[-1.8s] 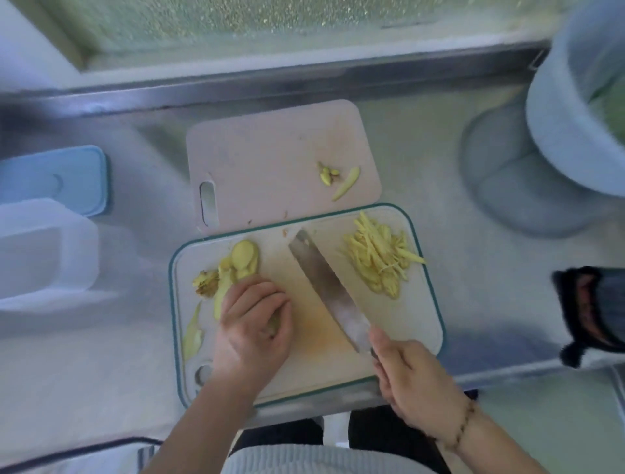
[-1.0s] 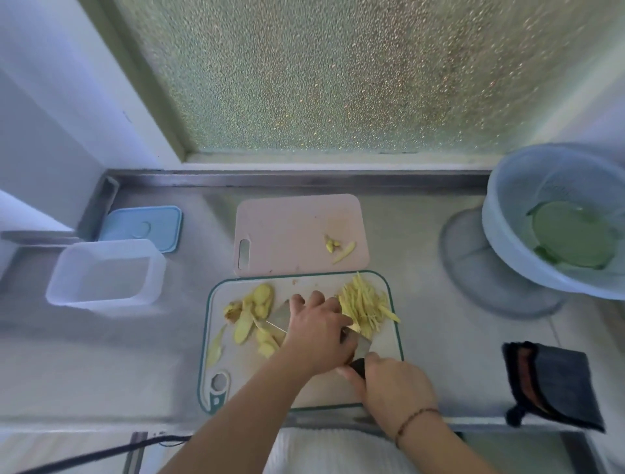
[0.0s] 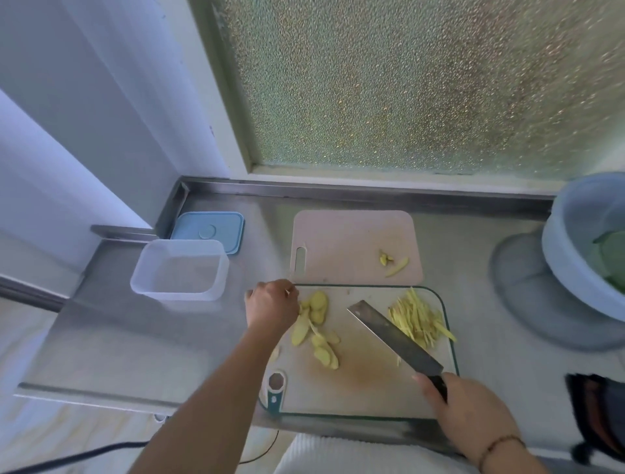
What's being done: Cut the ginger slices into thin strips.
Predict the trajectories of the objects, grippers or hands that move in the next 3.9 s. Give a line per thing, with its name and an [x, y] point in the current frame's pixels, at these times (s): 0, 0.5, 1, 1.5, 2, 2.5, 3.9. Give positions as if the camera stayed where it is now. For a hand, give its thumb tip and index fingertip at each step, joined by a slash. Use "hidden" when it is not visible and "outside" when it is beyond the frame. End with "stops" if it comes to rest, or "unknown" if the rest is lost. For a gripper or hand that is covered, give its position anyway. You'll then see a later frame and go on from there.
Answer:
long ginger slice: [318, 307] [318, 307] [318, 307] [331, 306] [366, 339] stops
small stack of ginger slices: [324, 354] [324, 354] [324, 354] [324, 354] [325, 353] [326, 353] [354, 371]
left hand: [287, 287]/[290, 287] [324, 302]/[318, 297] [299, 304]/[303, 289] [321, 309]/[323, 294] [352, 329]/[359, 318] [324, 370]/[317, 361] [357, 343]/[358, 322]
right hand: [420, 368]/[436, 392] [413, 375]/[427, 395] [422, 387]/[429, 398] [419, 382]/[433, 404] [432, 377]/[448, 409] [426, 375]/[444, 406] [428, 383]/[445, 418]

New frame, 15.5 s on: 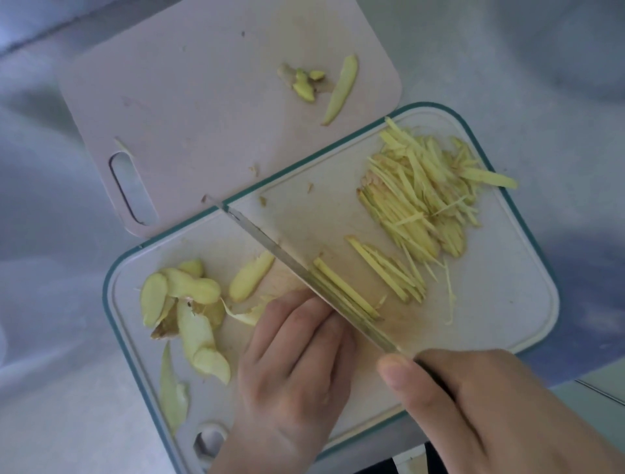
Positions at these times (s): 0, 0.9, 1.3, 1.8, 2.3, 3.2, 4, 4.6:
kitchen knife with black handle: [317, 285] [323, 283] [340, 321] [401, 235] [449, 350] [430, 255] [409, 259] [404, 266]
small stack of ginger slices: [339, 291] [343, 290] [348, 290] [415, 202] hidden hidden hidden hidden
tapered oval ginger slice: [251, 277] [251, 277] [251, 277] [251, 277] [254, 273] [258, 267] [328, 323] [328, 323]
left hand: [338, 300]/[333, 309] [345, 307]/[340, 313] [296, 308]/[303, 309] [300, 299]/[310, 291] [445, 283]/[398, 299] [259, 277]/[245, 253] [264, 328]/[261, 300] [292, 313]/[279, 297]
right hand: [393, 364]/[395, 416] [399, 376]/[390, 373] [419, 407]/[478, 444] [473, 276]/[530, 361] outside/[495, 317] [500, 294]/[599, 365] [494, 333]/[528, 391] [492, 342]/[521, 394]

